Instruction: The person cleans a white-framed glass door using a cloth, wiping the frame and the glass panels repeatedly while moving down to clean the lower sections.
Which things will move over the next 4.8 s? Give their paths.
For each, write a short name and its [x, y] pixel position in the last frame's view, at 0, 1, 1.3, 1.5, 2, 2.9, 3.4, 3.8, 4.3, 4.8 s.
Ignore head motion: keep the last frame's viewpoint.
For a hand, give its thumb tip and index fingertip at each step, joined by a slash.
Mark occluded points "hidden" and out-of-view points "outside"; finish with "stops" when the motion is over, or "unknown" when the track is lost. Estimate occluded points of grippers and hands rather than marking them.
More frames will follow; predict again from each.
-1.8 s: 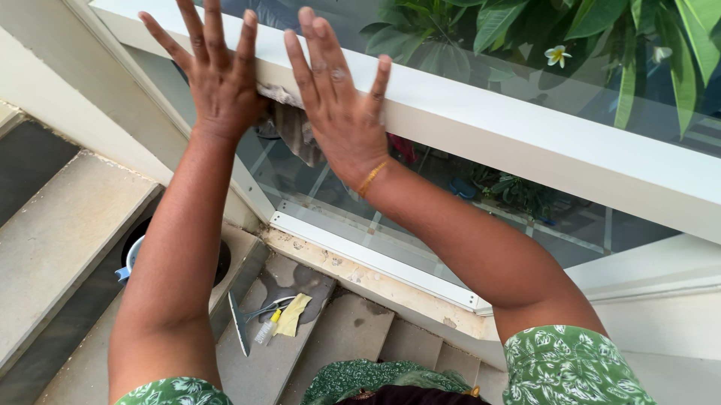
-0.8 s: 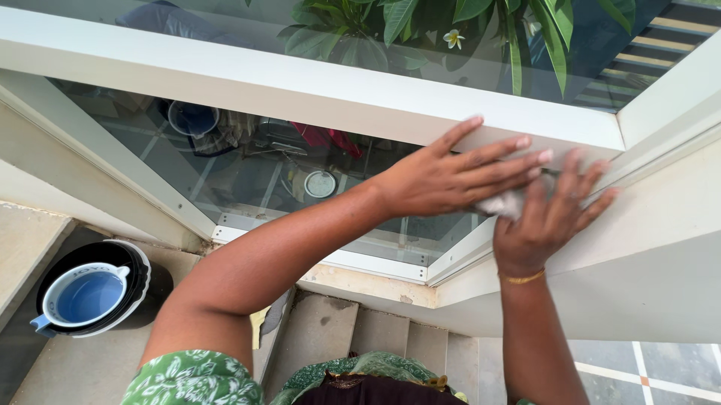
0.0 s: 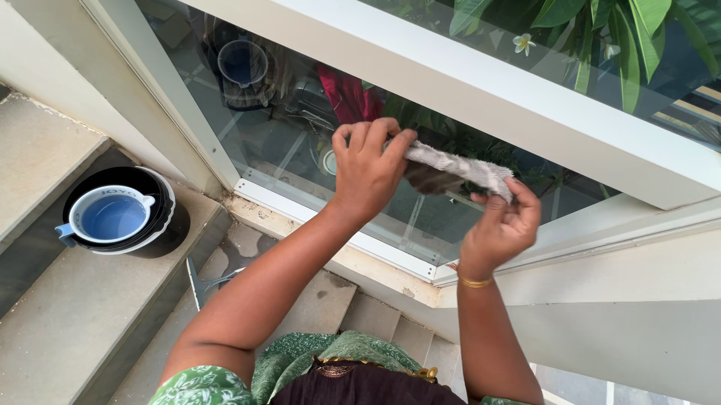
grey striped cloth: [456, 171] [419, 158] [416, 163] [403, 157] [333, 167] [329, 236] [333, 233] [307, 245] [273, 210] [225, 200]
left hand: [402, 160]/[411, 141] [405, 175]/[421, 143] [365, 175]/[368, 143] [351, 189]/[344, 156] [290, 191]/[268, 164] [304, 273]/[293, 250] [297, 269]/[287, 250] [297, 251]/[281, 234] [261, 225]/[254, 217] [227, 229]/[220, 221]
right hand: [494, 186]/[502, 179] [375, 156]/[376, 128] [387, 154]/[401, 124] [376, 138]/[400, 110] [321, 180]/[309, 162] [330, 250]/[323, 240] [342, 241]/[340, 233] [315, 231]/[313, 229] [287, 210]/[291, 209] [237, 196]/[230, 174]

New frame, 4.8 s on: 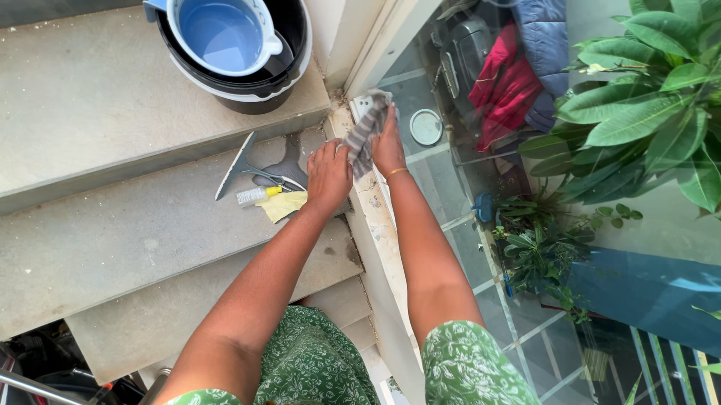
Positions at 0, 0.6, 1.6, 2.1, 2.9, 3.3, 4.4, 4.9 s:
grey striped cloth: [367, 130] [362, 130] [349, 131] [363, 132] [362, 128] [373, 167] [408, 267] [427, 322]
left hand: [347, 166]/[348, 150] [337, 167]/[340, 143] [349, 166]/[348, 137] [351, 161]/[347, 132] [387, 137]/[377, 120] [396, 189]/[390, 173] [421, 302]/[416, 280] [422, 355]/[422, 333]
right hand: [377, 133]/[394, 106] [351, 137]/[364, 103] [355, 136]/[358, 110] [380, 131]/[383, 129] [356, 155]/[366, 131] [365, 199]/[378, 179] [400, 300]/[415, 283] [420, 348]/[434, 335]

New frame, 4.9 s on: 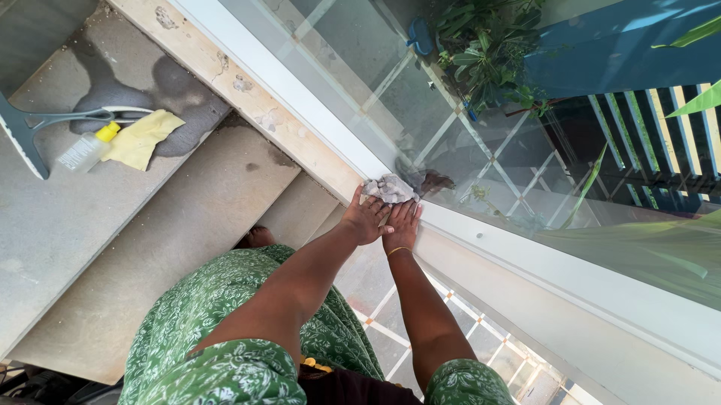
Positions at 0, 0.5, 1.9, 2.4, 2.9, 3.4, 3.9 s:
grey striped cloth: [390, 191] [395, 193] [360, 177] [334, 183] [333, 165] [338, 155] [481, 165]
left hand: [391, 229]/[388, 206] [367, 224]/[366, 195] [340, 209]/[338, 163] [284, 137]/[278, 135] [274, 185]/[265, 182] [327, 159]/[289, 89] [483, 204]/[486, 118]
right hand: [392, 220]/[404, 201] [399, 206]/[405, 204] [373, 193]/[378, 176] [366, 194]/[373, 182] [387, 152]/[392, 138] [399, 147]/[411, 146] [620, 191]/[614, 185]

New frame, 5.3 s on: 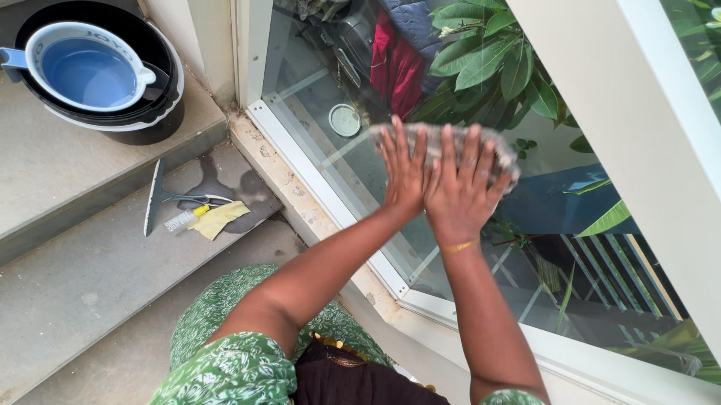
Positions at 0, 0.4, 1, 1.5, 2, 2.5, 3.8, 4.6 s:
grey striped cloth: [445, 152] [446, 164] [494, 185] [469, 160] [409, 213] [452, 220] [536, 208] [478, 132]
left hand: [440, 163]/[426, 129] [433, 174]/[436, 140] [483, 197]/[503, 172] [449, 166]/[464, 140] [394, 221]/[409, 204] [435, 232]/[443, 204] [504, 219]/[527, 197] [442, 144]/[447, 107]
right hand: [437, 160]/[451, 128] [446, 181]/[457, 154] [488, 212]/[521, 195] [466, 187]/[491, 166] [402, 228]/[418, 211] [443, 231]/[460, 215] [526, 217]/[574, 211] [466, 136]/[501, 109]

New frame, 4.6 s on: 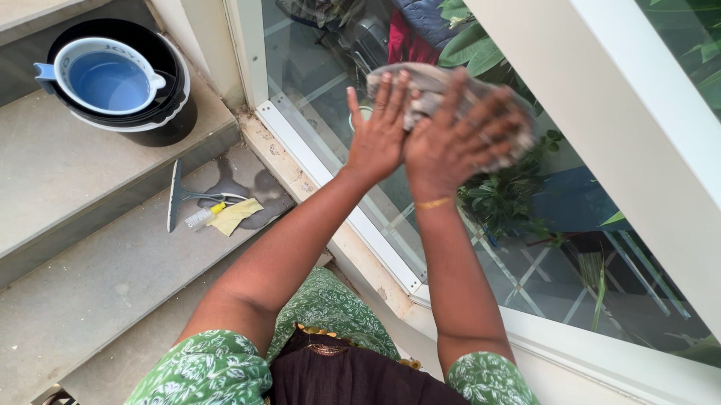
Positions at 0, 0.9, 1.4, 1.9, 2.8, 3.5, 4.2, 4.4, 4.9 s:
grey striped cloth: [451, 110] [379, 3] [381, 199] [386, 77] [534, 191] [458, 240] [379, 205] [353, 200] [328, 143]
left hand: [419, 126]/[420, 86] [359, 32]/[351, 25] [368, 196]/[353, 173] [348, 86]/[340, 50] [461, 203]/[461, 150] [463, 246]/[460, 221] [390, 195]/[381, 190] [355, 180]/[348, 179] [289, 139]/[281, 127]
right hand: [439, 115]/[465, 82] [363, 27]/outside [376, 209]/[364, 184] [402, 105]/[383, 67] [544, 224]/[567, 197] [471, 253]/[477, 232] [415, 200]/[408, 185] [371, 184]/[371, 183] [342, 111]/[351, 118]

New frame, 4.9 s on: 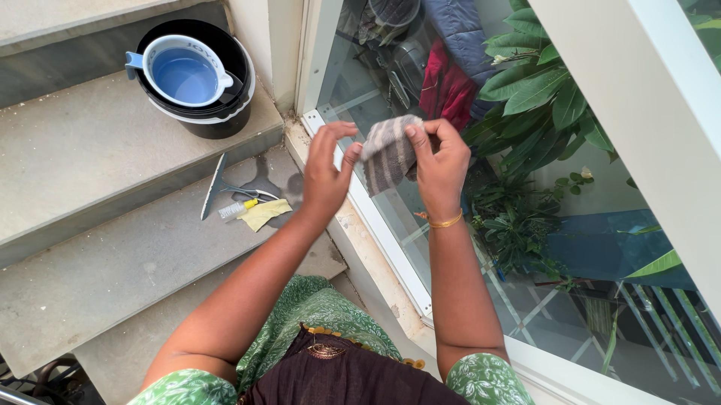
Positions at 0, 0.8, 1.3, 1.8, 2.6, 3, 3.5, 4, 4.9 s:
grey striped cloth: [391, 152] [427, 60] [424, 42] outside [408, 32] [370, 22] [336, 106] [396, 119] [377, 145]
left hand: [360, 143]/[355, 132] [437, 53]/[425, 48] [411, 39]/[410, 25] [325, 93]/[319, 78] [323, 95]/[314, 79] [307, 107]/[296, 85] [295, 148]/[288, 132] [321, 152]/[317, 135] [339, 154]/[336, 139]
right hand: [409, 127]/[414, 134] [397, 147]/[402, 135] [383, 79]/[409, 45] [380, 25]/outside outside [365, 44]/[363, 8] [338, 131]/[334, 109] [404, 134]/[396, 103] [377, 169]/[375, 146]

